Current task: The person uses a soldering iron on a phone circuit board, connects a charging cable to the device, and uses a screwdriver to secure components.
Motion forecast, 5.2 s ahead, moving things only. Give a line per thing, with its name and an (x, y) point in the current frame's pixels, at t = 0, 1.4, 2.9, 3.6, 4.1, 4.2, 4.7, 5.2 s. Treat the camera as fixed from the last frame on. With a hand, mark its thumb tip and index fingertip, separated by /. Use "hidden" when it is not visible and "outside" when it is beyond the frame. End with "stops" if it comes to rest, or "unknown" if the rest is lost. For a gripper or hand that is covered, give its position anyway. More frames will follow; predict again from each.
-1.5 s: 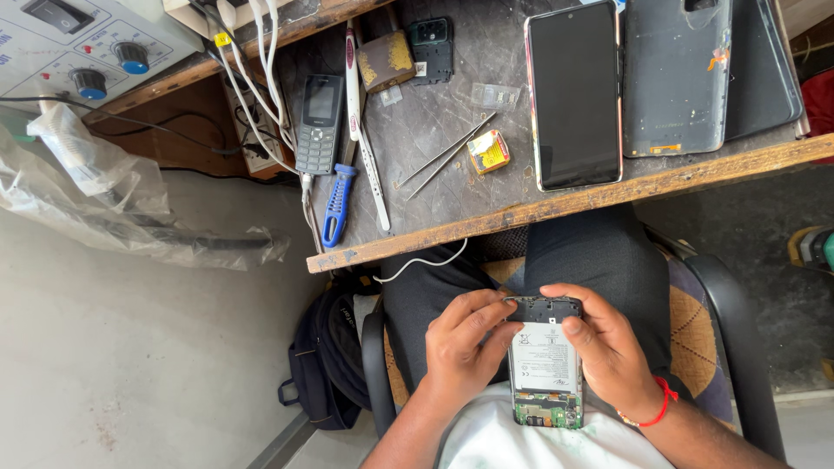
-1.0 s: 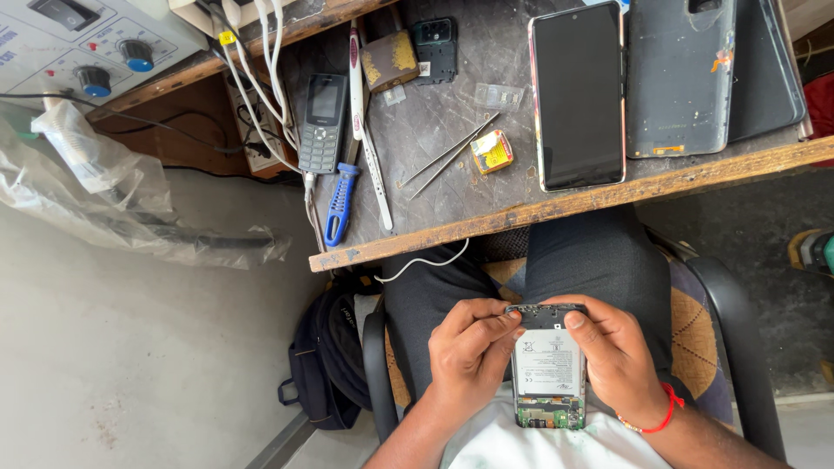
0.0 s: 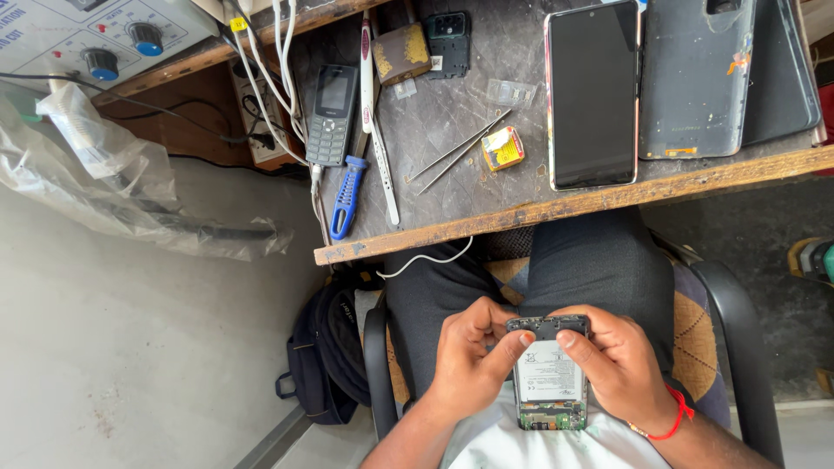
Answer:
opened smartphone with exposed battery: (551, 373) (543, 372) hidden hidden (438, 360) (422, 376) (423, 386) (475, 173)
white and red packet: hidden hidden hidden hidden outside outside (568, 396) (635, 369)
right hand: (563, 335)/(547, 328) (566, 327)/(548, 339) outside unknown

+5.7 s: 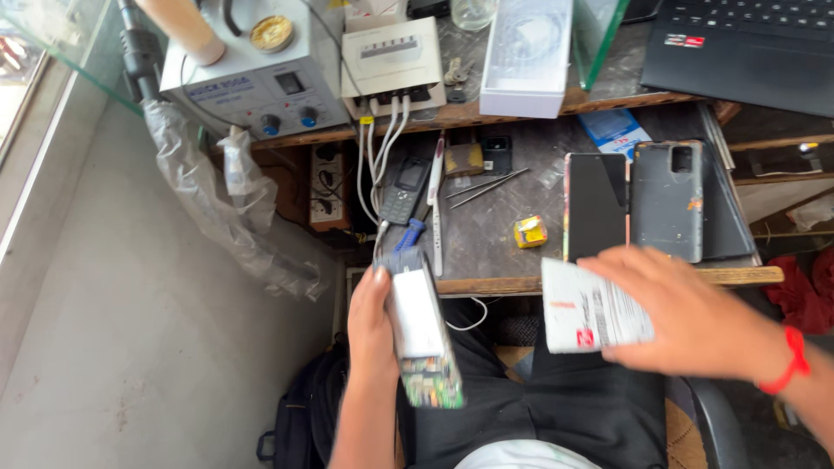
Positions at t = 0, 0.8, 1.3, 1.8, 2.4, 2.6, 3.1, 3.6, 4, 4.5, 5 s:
opened smartphone with exposed battery: (420, 328) (399, 398) (401, 395) (401, 395) (401, 394) (406, 389) (451, 378) (509, 385) (560, 381) (598, 398) (596, 403)
white and red packet: (594, 306) (501, 243) (504, 242) (490, 239) (514, 227) (564, 271) (669, 326) outside hidden hidden hidden
left hand: (383, 274)/(406, 264) (369, 348)/(388, 344) (371, 346)/(388, 343) (372, 347)/(388, 345) (372, 346)/(388, 342) (377, 340)/(393, 336) (429, 323)/(449, 322) (484, 328)/(496, 332) (545, 344)/(531, 366) (379, 337)/(381, 326) (409, 338)/(413, 339)
right hand: (612, 357)/(584, 264) (526, 257)/(488, 221) (529, 254)/(496, 219) (512, 243)/(505, 219) (540, 241)/(487, 194) (581, 288)/(539, 226) (633, 338)/(681, 262) (826, 98)/outside (580, 345)/(559, 340) (613, 354)/(598, 353) (606, 361)/(597, 366)

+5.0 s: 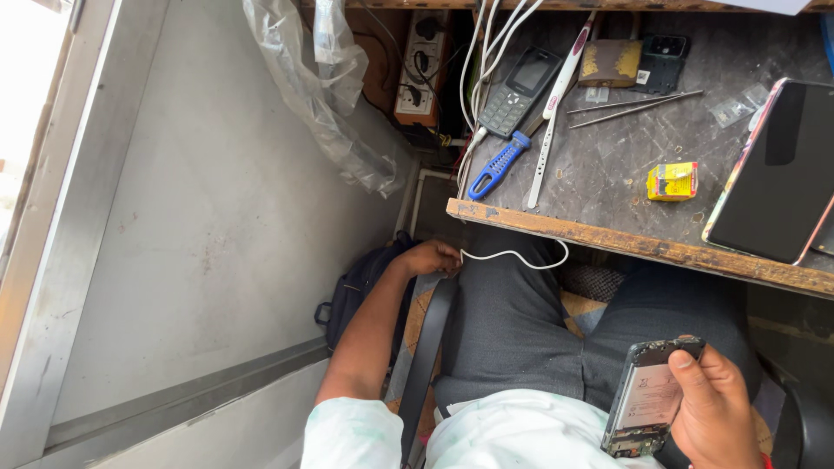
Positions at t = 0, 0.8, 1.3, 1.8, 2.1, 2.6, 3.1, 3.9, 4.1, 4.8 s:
opened smartphone with exposed battery: (650, 396) (607, 386) (632, 374) (636, 395) (636, 395) (634, 397) (634, 396) (636, 399) (641, 400) (689, 390)
white charging cable: (521, 259) (585, 294) (570, 280) (556, 295) (554, 294) (545, 292) (540, 289) (539, 291) (542, 293) (662, 252)
left hand: (459, 266)/(463, 267) (528, 338)/(544, 323) (528, 330)/(532, 324) (612, 359)/(603, 357) (610, 363)/(601, 359) (611, 365)/(601, 359) (609, 362)/(601, 357) (610, 363)/(602, 358) (609, 363)/(607, 339) (560, 330)/(567, 325)
right hand: (681, 359)/(667, 361) (583, 358)/(581, 366) (620, 355)/(620, 360) (626, 381)/(639, 385) (622, 377)/(636, 387) (616, 370)/(626, 379) (616, 370)/(622, 378) (613, 370)/(622, 381) (619, 366)/(619, 375) (696, 341)/(669, 348)

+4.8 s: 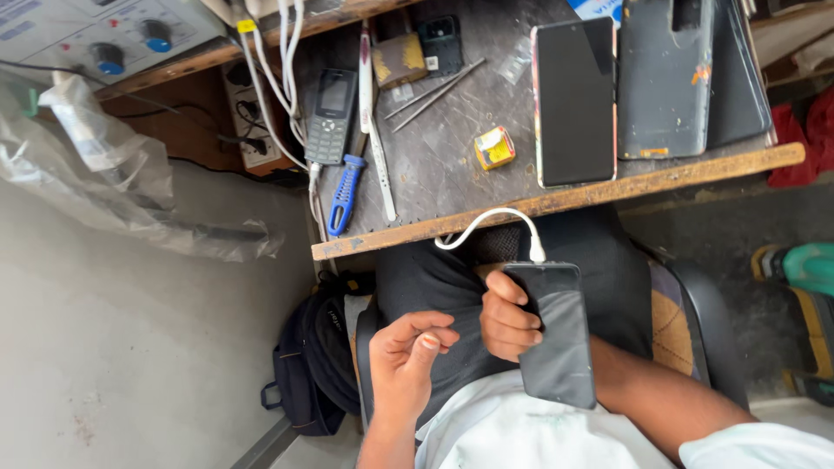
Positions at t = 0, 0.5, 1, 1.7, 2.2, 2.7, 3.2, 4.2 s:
opened smartphone with exposed battery: (553, 334) (549, 311) (543, 304) (540, 304) (530, 338) (562, 358) (565, 357) (527, 308)
white charging cable: (495, 212) (489, 197) (481, 188) (476, 189) (423, 284) (429, 296) (421, 298) (401, 338)
flat perforated metal tool: (383, 173) (383, 173) (383, 173) (383, 173) (383, 173) (383, 173) (383, 173) (353, 143)
left hand: (434, 335)/(447, 320) (432, 337)/(445, 324) (441, 339)/(448, 329) (442, 340)/(450, 331) (415, 347)/(410, 338) (484, 390)/(479, 365) (471, 378)/(459, 367) (369, 195)/(370, 184)
right hand: (539, 289)/(527, 302) (547, 270)/(518, 284) (538, 257)/(507, 276) (531, 260)/(502, 276) (496, 315)/(490, 328) (502, 360)/(498, 324) (504, 356)/(503, 323) (535, 278)/(523, 271)

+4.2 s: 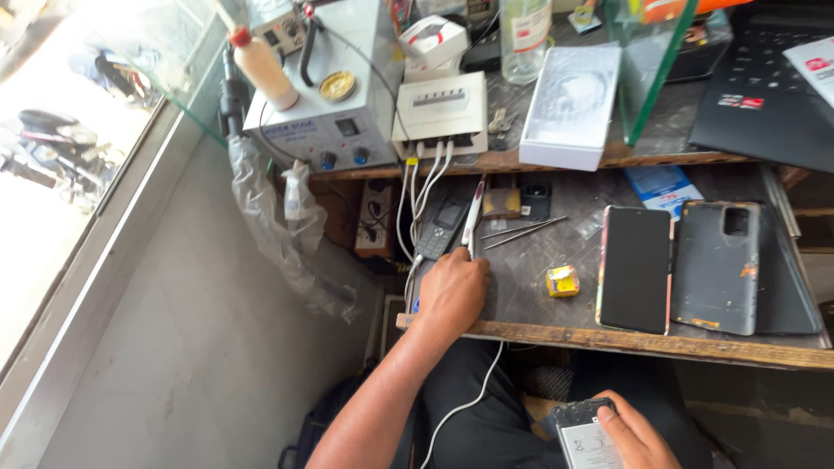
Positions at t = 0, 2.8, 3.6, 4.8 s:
opened smartphone with exposed battery: (593, 440) (563, 433) outside (582, 457)
flat perforated metal tool: (472, 244) (482, 230) stops
left hand: (478, 279)/(480, 272) (520, 391)/(523, 397) (545, 405)/(560, 397) (458, 306)/(439, 300)
right hand: (606, 411)/(594, 402) outside/(812, 378) (575, 428)/(554, 429) (575, 433)/(566, 420)

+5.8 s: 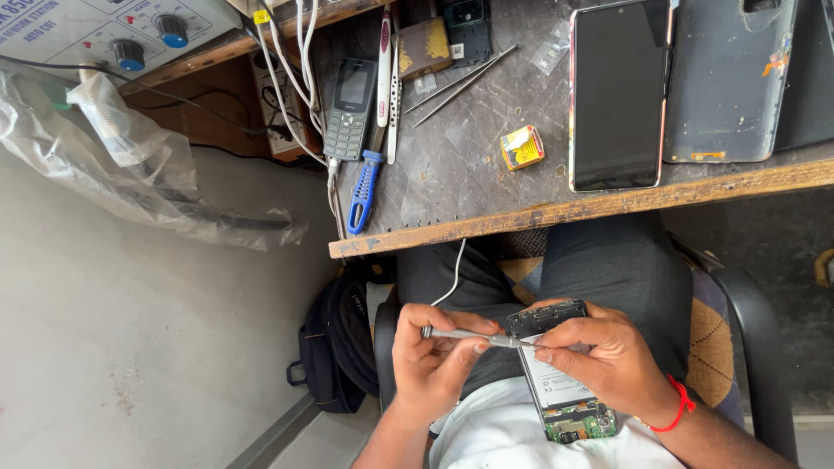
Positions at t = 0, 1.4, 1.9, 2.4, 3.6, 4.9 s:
silver precision screwdriver: (480, 337) (502, 339) (520, 332) (520, 329) hidden hidden
left hand: (479, 339)/(450, 323) (522, 346)/(484, 348) (529, 359)/(525, 340) (527, 367)/(531, 347) (521, 373)/(530, 350) (511, 365)/(525, 342)
right hand: (540, 357)/(539, 348) (531, 362)/(532, 337) (534, 356)/(530, 335) (532, 351)/(531, 336) (534, 348)/(528, 338) (543, 344)/(544, 320)

